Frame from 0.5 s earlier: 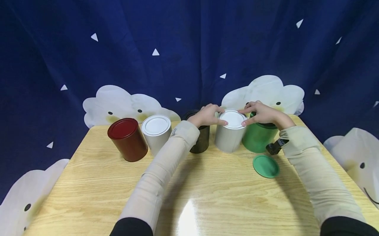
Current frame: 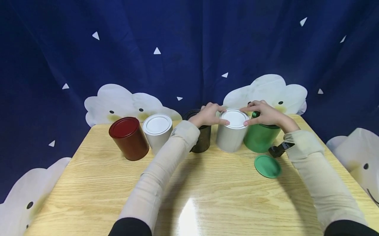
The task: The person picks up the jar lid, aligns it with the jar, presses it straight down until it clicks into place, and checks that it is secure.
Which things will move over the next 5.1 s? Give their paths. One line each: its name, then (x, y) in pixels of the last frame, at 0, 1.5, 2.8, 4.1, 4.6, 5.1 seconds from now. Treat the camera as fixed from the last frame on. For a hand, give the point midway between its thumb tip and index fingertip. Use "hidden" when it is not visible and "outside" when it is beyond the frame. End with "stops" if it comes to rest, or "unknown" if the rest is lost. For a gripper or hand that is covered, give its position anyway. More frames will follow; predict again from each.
green jar lid: (268, 167) (268, 167) (268, 167) (267, 165) (273, 161) (278, 153)
left hand: (229, 117) (244, 134) (261, 159) (263, 164) (267, 159) (271, 149)
right hand: (245, 118) (278, 132) (277, 162) (274, 164) (281, 159) (286, 151)

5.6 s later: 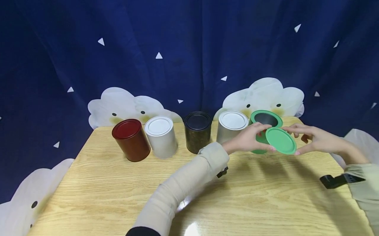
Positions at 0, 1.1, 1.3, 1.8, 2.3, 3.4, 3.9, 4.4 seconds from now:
green jar lid: (281, 141) (278, 113) (275, 110) (270, 111) (267, 117) stops
left hand: (274, 138) (270, 112) (267, 110) (262, 110) (261, 117) (260, 119) (260, 120) (259, 115)
right hand: (288, 141) (286, 115) (283, 111) (278, 112) (276, 117) (276, 117) (272, 118) (274, 114)

